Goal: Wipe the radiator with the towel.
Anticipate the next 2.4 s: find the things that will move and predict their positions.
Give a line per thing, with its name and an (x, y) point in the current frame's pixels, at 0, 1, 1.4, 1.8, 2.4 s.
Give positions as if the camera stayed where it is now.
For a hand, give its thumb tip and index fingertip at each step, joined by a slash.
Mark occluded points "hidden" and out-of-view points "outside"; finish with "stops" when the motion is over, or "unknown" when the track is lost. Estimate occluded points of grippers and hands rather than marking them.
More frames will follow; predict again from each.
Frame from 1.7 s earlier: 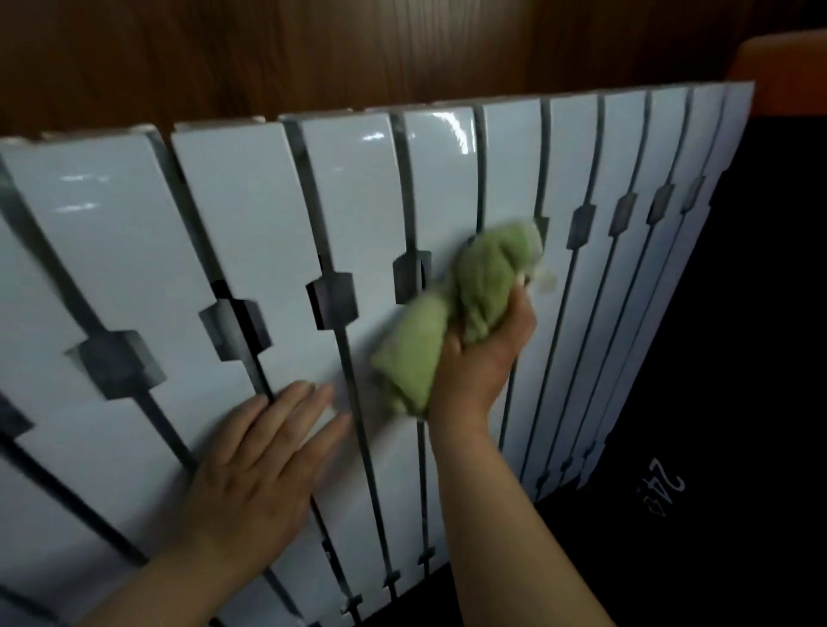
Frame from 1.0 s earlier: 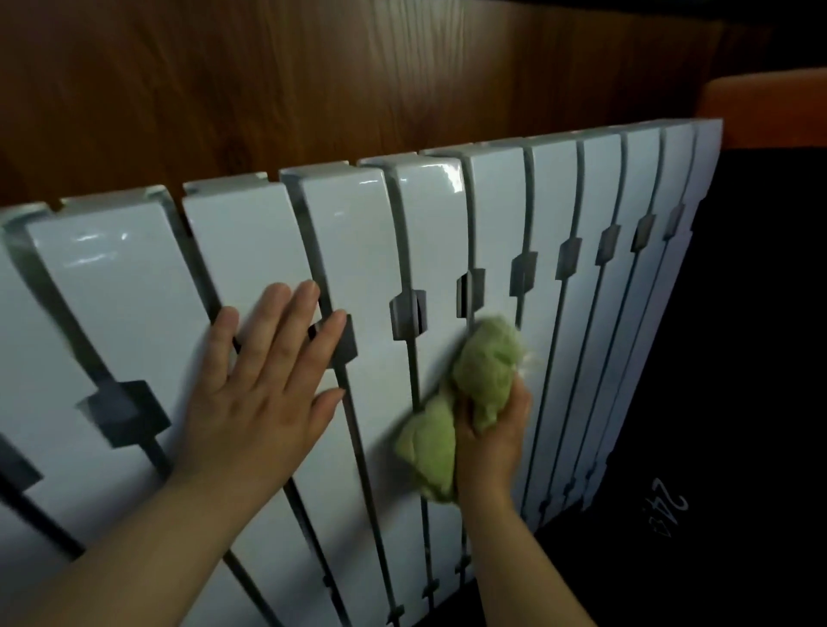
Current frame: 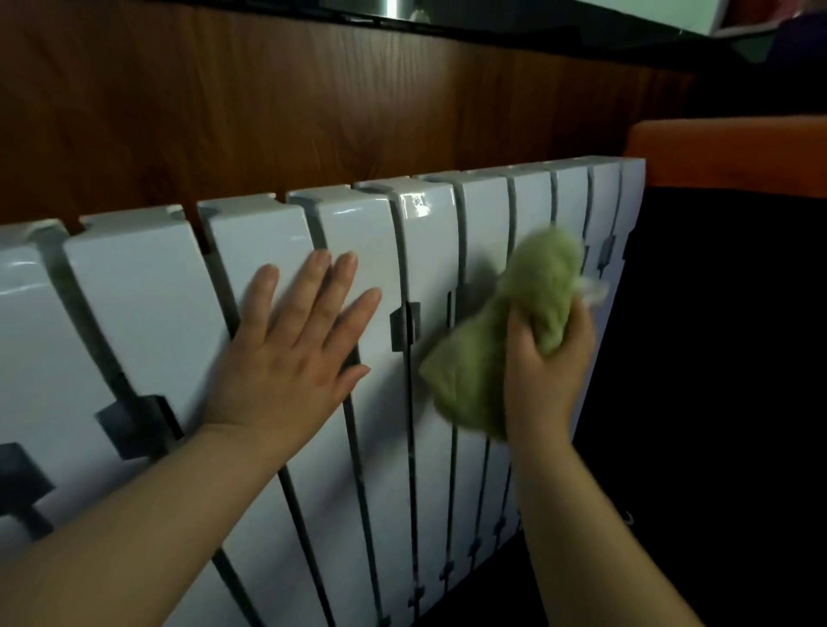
green towel: (501, 330) (498, 265) (493, 331) (477, 420) (477, 456)
left hand: (365, 358)/(368, 266) (368, 352)/(366, 266) (410, 356)/(419, 291) (400, 357)/(395, 304) (412, 364)/(426, 300)
right hand: (514, 311)/(544, 285) (511, 254)/(542, 226) (497, 323)/(526, 295) (482, 406)/(510, 383) (484, 448)/(498, 417)

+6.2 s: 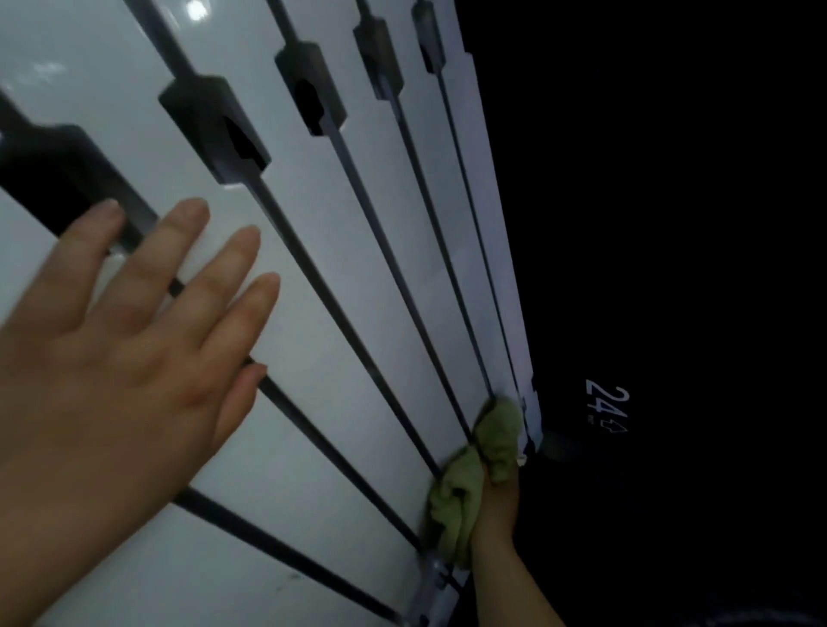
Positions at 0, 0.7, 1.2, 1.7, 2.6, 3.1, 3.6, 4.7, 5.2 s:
green towel: (473, 472) (439, 526) (372, 622) outside outside outside (356, 625) (464, 590) (486, 533)
left hand: (267, 346)/(273, 268) (295, 541)/(333, 472) (161, 543)/(225, 452) (141, 543)/(212, 457) (157, 552)/(202, 442) (206, 530)/(222, 450) (200, 542)/(217, 455) (375, 571)/(382, 505) (388, 557)/(381, 503)
right hand: (459, 434)/(467, 420) (451, 508)/(455, 487) (383, 598)/(396, 564) outside/(275, 564) unknown

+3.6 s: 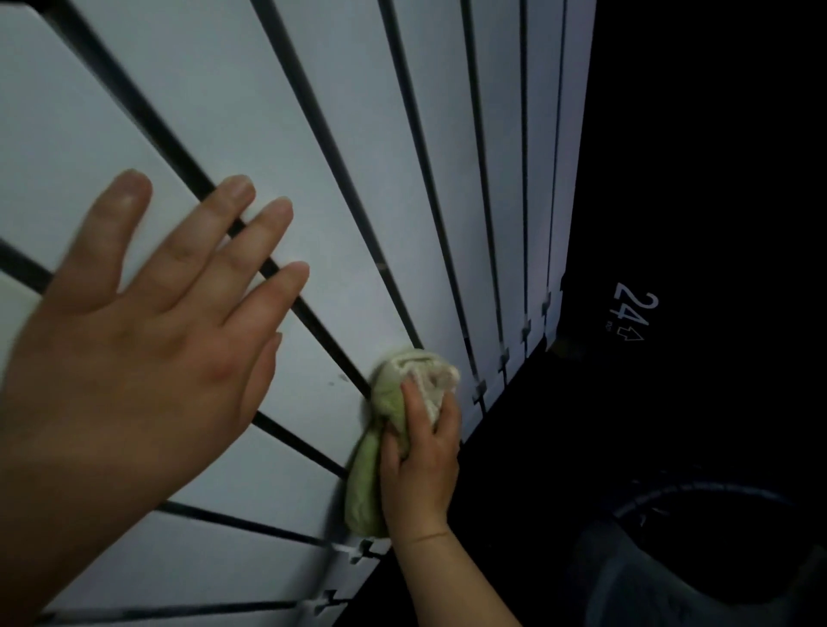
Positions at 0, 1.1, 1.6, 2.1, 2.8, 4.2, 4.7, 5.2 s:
green towel: (392, 427) (465, 444) (492, 404) (526, 311) (495, 323) (443, 472) (440, 431) (348, 533)
left hand: (280, 306)/(290, 242) (406, 397)/(416, 348) (420, 386)/(414, 347) (415, 390)/(421, 341) (424, 393)/(429, 339) (386, 341)/(444, 330) (407, 478)/(380, 290) (424, 434)/(376, 331)
right hand: (384, 420)/(396, 355) (495, 419)/(502, 415) (504, 384)/(521, 369) (553, 271)/(552, 267) (504, 312)/(520, 282) (427, 371)/(421, 267) (455, 263)/(436, 284) (333, 503)/(256, 295)

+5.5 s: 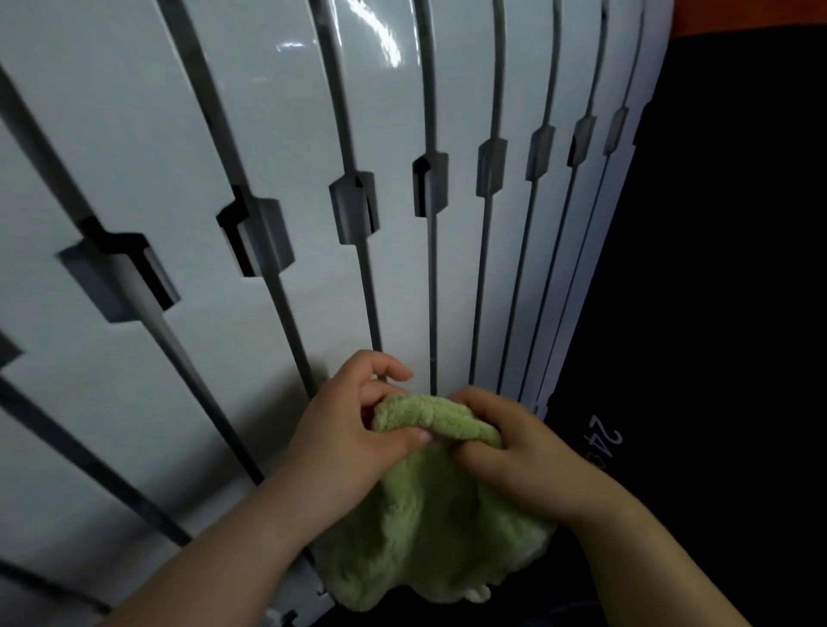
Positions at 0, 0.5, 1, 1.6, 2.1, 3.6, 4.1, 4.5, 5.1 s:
green towel: (426, 504) (523, 416) (604, 216) (608, 216) (605, 223) (578, 267) (584, 283) (579, 354) (583, 307)
left hand: (430, 428)/(411, 383) (504, 311)/(500, 310) (479, 246)/(476, 200) (502, 225)/(487, 192) (504, 223)/(490, 193) (505, 227)/(496, 192) (499, 232)/(501, 188) unknown
right hand: (433, 442)/(427, 427) (525, 334)/(526, 329) (650, 143)/(637, 146) (600, 152)/(592, 164) (609, 144)/(601, 140) (606, 210)/(603, 200) (603, 216)/(599, 204) (578, 288)/(575, 279) (590, 240)/(594, 235)

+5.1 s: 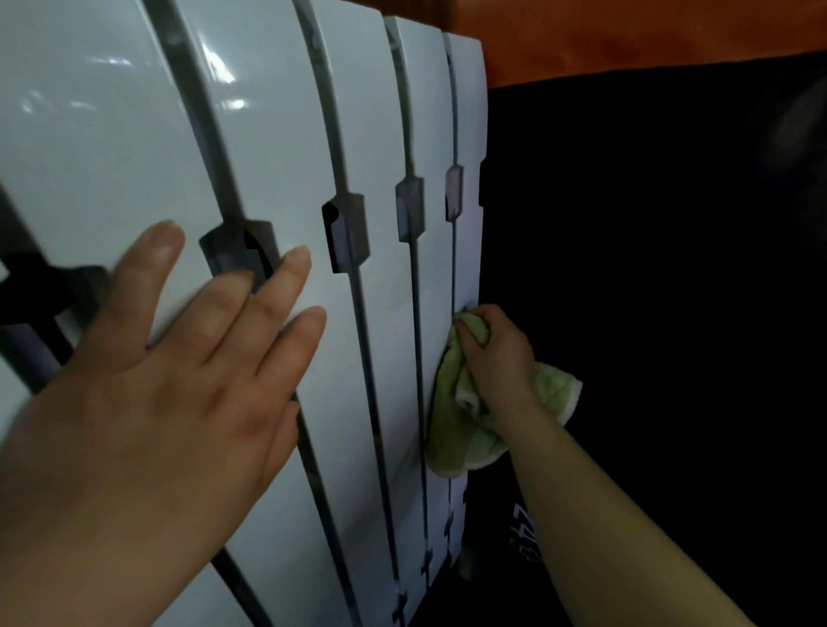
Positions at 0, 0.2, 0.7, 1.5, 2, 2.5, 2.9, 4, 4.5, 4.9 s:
green towel: (472, 401) (477, 448) (478, 277) (454, 296) (453, 373) (451, 436) (453, 494) (433, 610) (456, 515) (460, 417)
left hand: (287, 375)/(308, 282) (292, 382)/(304, 294) (306, 358)/(305, 286) (299, 356)/(304, 282) (304, 354)/(304, 274) (338, 444)/(330, 361) (320, 576)/(326, 504) (340, 548)/(346, 470) (336, 555)/(348, 477) (355, 571)/(363, 492)
right hand: (461, 317)/(466, 309) (456, 358)/(458, 350) (454, 153)/(448, 177) (460, 202)/(441, 203) unknown

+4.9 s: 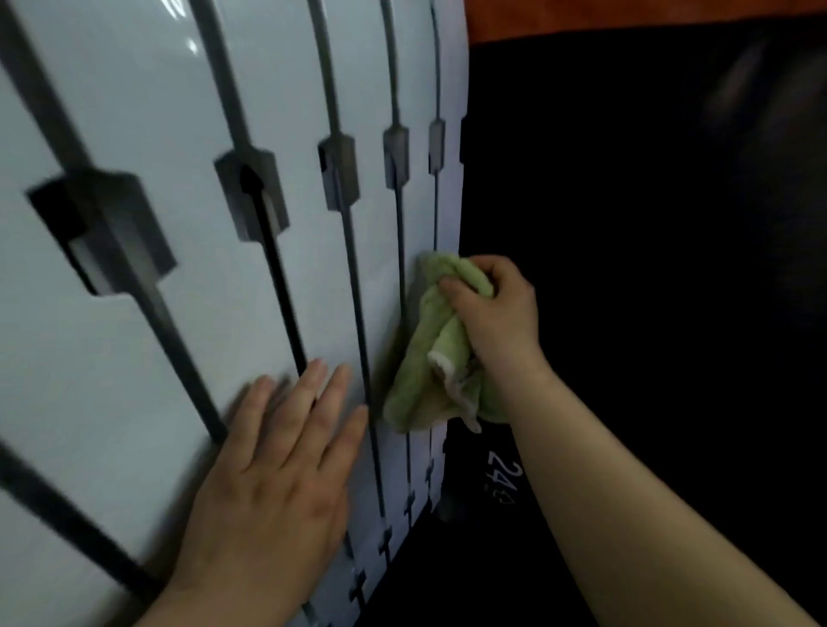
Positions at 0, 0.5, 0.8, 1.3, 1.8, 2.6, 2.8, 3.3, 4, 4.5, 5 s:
green towel: (439, 352) (384, 257) (445, 276) (453, 252) (405, 387) (414, 486) (404, 498) (419, 530) (425, 490) (417, 512) (423, 546)
left hand: (348, 470)/(353, 413) (240, 370)/(240, 297) (238, 361)/(241, 278) (240, 352)/(236, 269) (243, 346)/(237, 270) (319, 483)/(312, 451) (316, 526)/(313, 473) (309, 516)/(307, 461) (317, 516)/(311, 460) (318, 509)/(316, 455) (315, 505)/(317, 449)
right hand: (443, 273)/(454, 260) (395, 148)/(371, 132) (414, 200)/(390, 179) (413, 180)/(399, 165) (410, 308)/(408, 277) (417, 416)/(412, 391) (414, 438)/(409, 409) (410, 470)/(410, 453) (414, 426)/(412, 412) (413, 447)/(411, 445) (417, 471)/(415, 465)

